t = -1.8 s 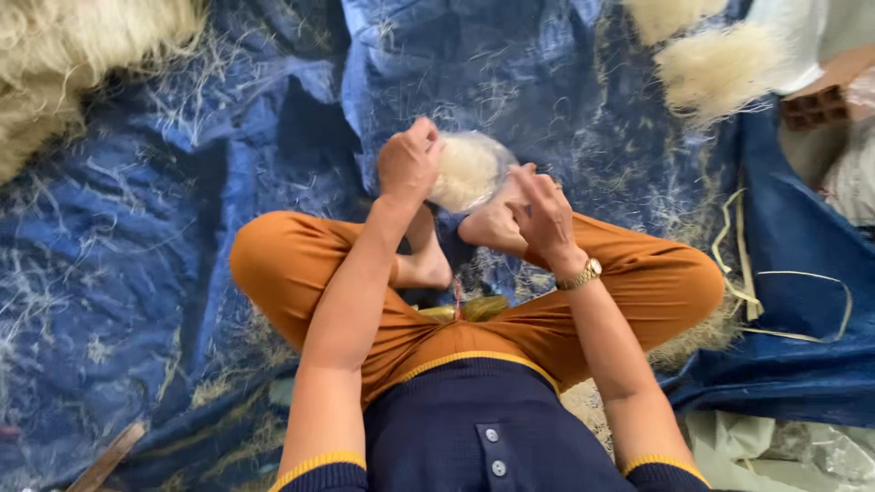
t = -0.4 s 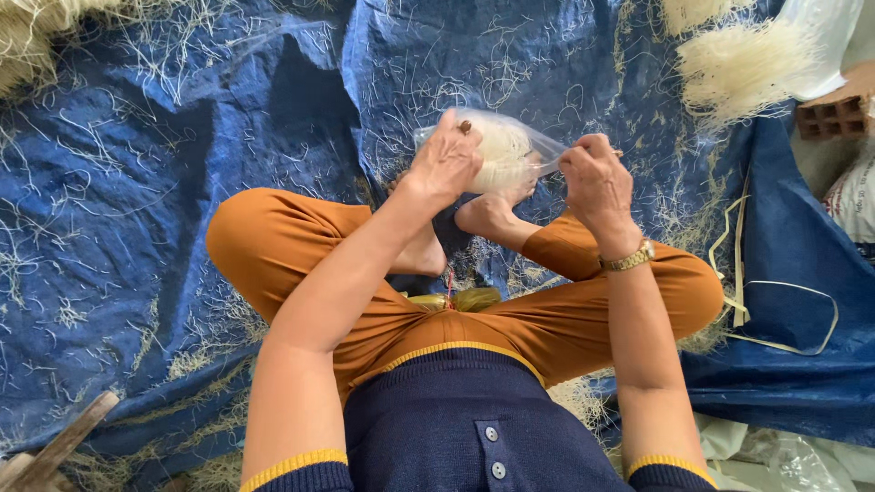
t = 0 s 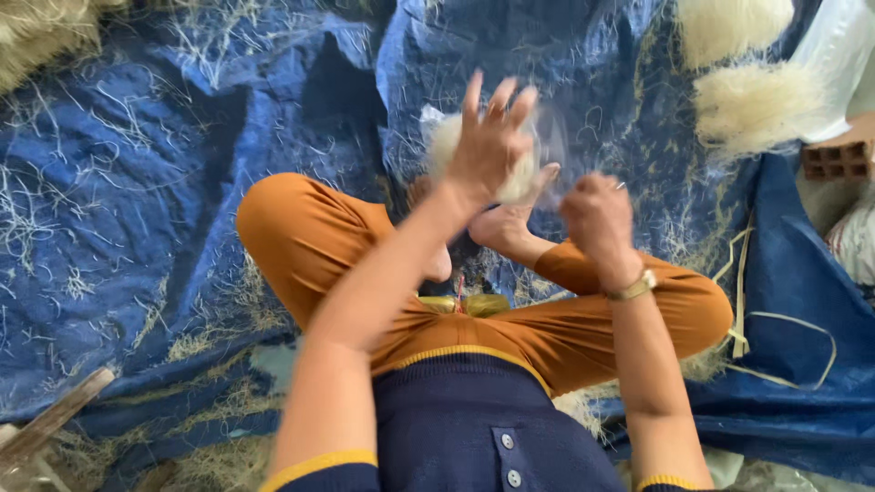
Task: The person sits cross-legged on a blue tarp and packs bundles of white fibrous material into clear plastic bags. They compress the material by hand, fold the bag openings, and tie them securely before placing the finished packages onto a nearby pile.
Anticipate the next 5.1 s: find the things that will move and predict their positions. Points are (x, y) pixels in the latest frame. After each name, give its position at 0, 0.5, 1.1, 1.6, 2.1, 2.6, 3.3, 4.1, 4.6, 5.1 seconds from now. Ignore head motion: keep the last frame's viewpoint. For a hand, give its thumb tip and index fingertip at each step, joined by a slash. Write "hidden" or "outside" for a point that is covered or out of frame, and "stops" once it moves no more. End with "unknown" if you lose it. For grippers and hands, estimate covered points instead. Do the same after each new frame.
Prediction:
clear plastic bag of white noodle-like fibers: (481, 157) (494, 174) (513, 205) (517, 206) (515, 205) (516, 197) (514, 188) (510, 185) (507, 171) (514, 155)
left hand: (566, 171)/(519, 152) (574, 185)/(592, 185) (479, 162)/(474, 175) (502, 193)/(478, 149) (495, 162)/(481, 151) (499, 150)/(486, 126) (494, 156)/(478, 145) (497, 188)/(468, 163) (505, 194)/(445, 170) (512, 180)/(453, 117)
right hand: (581, 200)/(577, 217) (545, 196)/(561, 197) (526, 233)/(527, 205) (527, 193)/(526, 189) (515, 225)/(519, 174) (521, 217)/(525, 192) (531, 222)/(530, 166) (534, 218)/(537, 212) (529, 200)/(552, 173) (538, 178)/(541, 164)

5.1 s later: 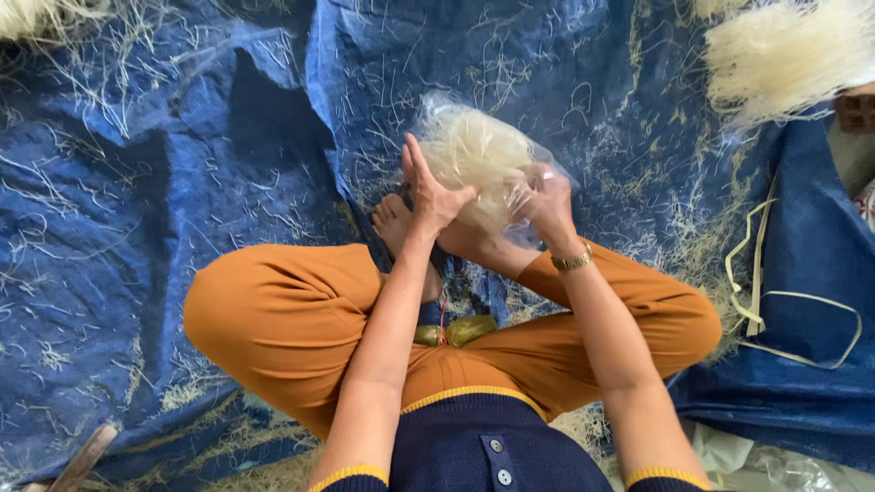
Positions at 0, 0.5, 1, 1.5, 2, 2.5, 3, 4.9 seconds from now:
clear plastic bag of white noodle-like fibers: (481, 164) (484, 162) (488, 163) (492, 158) (491, 152) (479, 149) (477, 155) (448, 180)
left hand: (482, 193)/(404, 128) (485, 185)/(428, 112) (476, 191)/(429, 114) (480, 180)/(427, 108) (482, 173)/(425, 108) (493, 159)/(442, 124) (502, 177)/(465, 127) (527, 236)/(527, 227)
right hand: (512, 189)/(515, 171) (518, 174)/(525, 170) (520, 183)/(521, 173) (537, 185)/(544, 150) (520, 159)/(535, 141) (491, 158)/(516, 138) (506, 159)/(516, 165) (485, 263)/(475, 259)

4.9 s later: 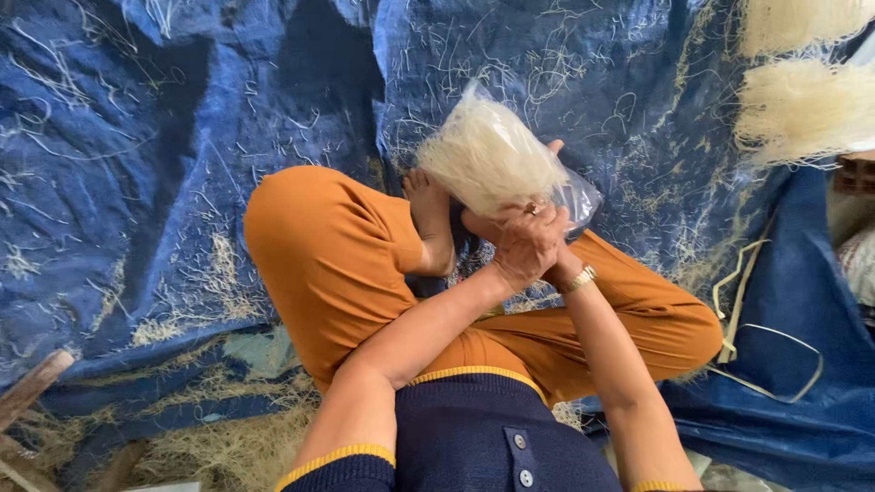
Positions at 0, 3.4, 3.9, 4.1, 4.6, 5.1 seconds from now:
clear plastic bag of white noodle-like fibers: (499, 164) (518, 152) (534, 165) (393, 315) (528, 192) (524, 201)
right hand: (519, 249)/(511, 243) (538, 172)/(510, 161) (530, 191)/(516, 171) (415, 291)/(430, 258) (454, 383)/(443, 356) (524, 260)/(511, 246)

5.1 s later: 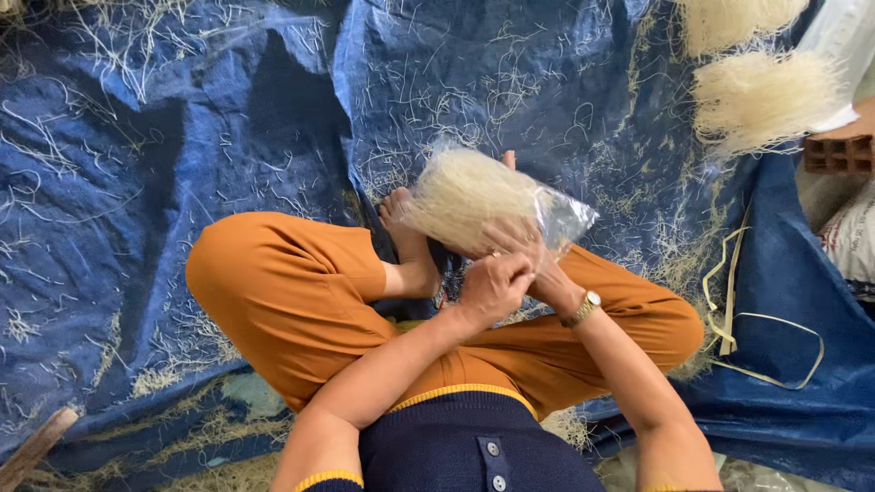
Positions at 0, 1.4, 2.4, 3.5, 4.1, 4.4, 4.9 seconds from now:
clear plastic bag of white noodle-like fibers: (485, 205) (412, 197) (557, 201) (417, 129) (462, 158) (452, 157) (456, 182)
left hand: (533, 278)/(529, 281) (400, 167)/(419, 175) (414, 123)/(458, 127) (540, 70)/(551, 79) (550, 240)/(516, 199) (535, 234)/(508, 197) (524, 229)/(522, 218)
right hand: (495, 264)/(479, 252) (415, 234)/(454, 173) (670, 210)/(681, 173) (519, 229)/(527, 193) (522, 250)/(518, 214) (506, 226)/(503, 220) (497, 234)/(494, 237)

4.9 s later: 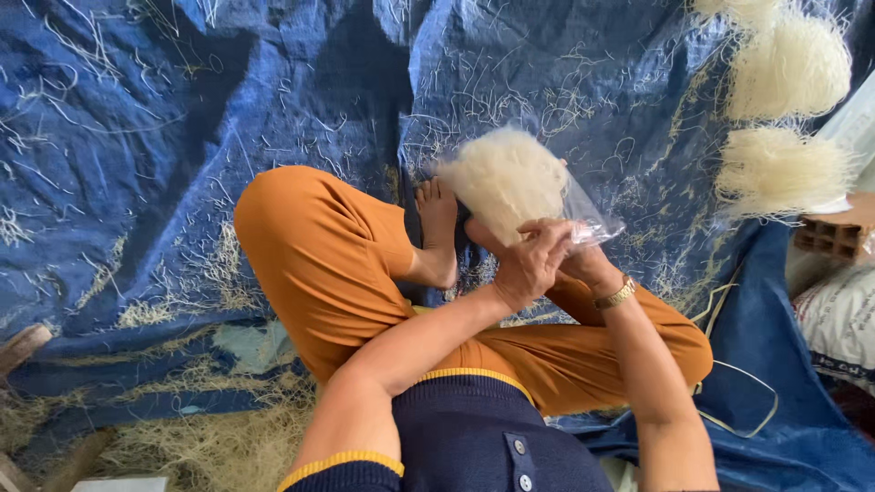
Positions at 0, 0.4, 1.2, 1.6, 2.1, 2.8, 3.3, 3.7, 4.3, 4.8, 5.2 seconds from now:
clear plastic bag of white noodle-like fibers: (513, 186) (479, 216) (538, 189) (517, 185) (504, 183) (513, 188) (494, 182) (521, 179) (516, 168) (517, 167) (522, 154)
left hand: (572, 247)/(571, 236) (583, 290)/(589, 289) (543, 222)/(543, 217) (481, 215)/(485, 200) (490, 161)/(484, 126) (416, 130)/(422, 109) (469, 155)/(477, 126) (436, 192)/(500, 181) (452, 179)/(476, 159) (466, 169)/(458, 141) (487, 133)/(497, 143)
right hand: (538, 245)/(534, 246) (528, 269)/(524, 257) (581, 214)/(614, 192) (604, 165)/(610, 138) (548, 179)/(541, 144) (596, 203)/(602, 183) (534, 180)/(535, 147) (588, 220)/(545, 197) (575, 205)/(571, 209) (555, 180)/(593, 143) (566, 146)/(551, 140)

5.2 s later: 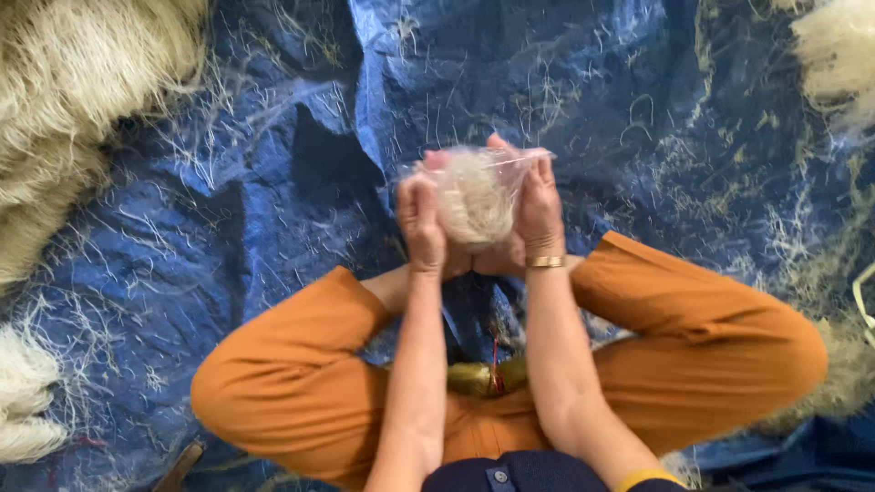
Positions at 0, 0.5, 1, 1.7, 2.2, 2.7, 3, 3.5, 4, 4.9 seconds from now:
clear plastic bag of white noodle-like fibers: (474, 195) (482, 189) (481, 192) (502, 311) (544, 139) (500, 174) (503, 175) (514, 172) (513, 176) (514, 189)
left hand: (429, 191)/(443, 196) (457, 178)/(473, 182) (436, 180)/(455, 193) (398, 283)/(424, 293) (504, 20)/(505, 33) (466, 115)/(477, 121) (477, 115)/(484, 127) (472, 114)/(478, 121) (472, 110)/(481, 122) (529, 212)/(516, 104)
right hand: (522, 167)/(500, 168) (524, 158)/(517, 169) (564, 146)/(557, 144) (631, 221)/(622, 219) (718, 87)/(683, 95) (575, 114)/(573, 123) (581, 108)/(570, 137) (596, 106)/(594, 113) (569, 115)/(559, 118) (530, 123)/(522, 137)

